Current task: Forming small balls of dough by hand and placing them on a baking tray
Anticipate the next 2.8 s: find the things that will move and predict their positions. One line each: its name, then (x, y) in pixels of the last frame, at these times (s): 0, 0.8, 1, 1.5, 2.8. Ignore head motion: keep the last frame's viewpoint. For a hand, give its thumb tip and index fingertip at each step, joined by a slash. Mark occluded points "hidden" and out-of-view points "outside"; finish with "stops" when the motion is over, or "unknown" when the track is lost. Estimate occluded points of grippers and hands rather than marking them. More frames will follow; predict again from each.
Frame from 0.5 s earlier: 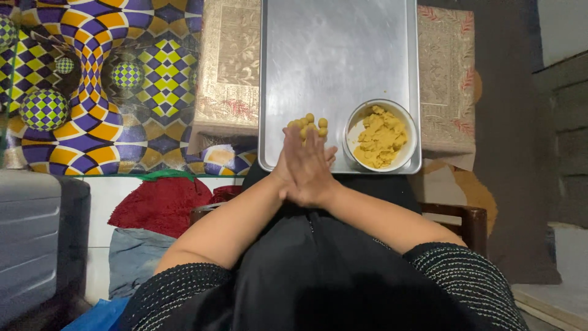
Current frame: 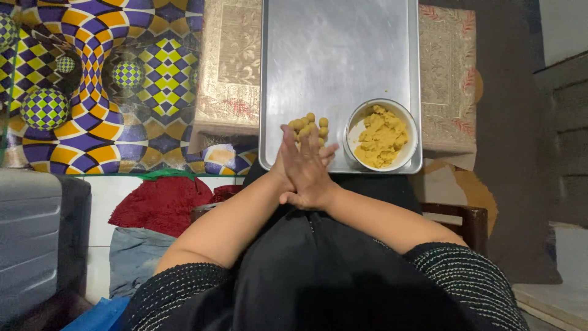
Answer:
left hand: (280, 128)/(318, 126) (288, 123)/(333, 131) (271, 125)/(317, 125) stops
right hand: (278, 198)/(285, 140) (294, 163)/(312, 114) (285, 185)/(296, 134) (289, 179)/(297, 133) (290, 172)/(299, 123)

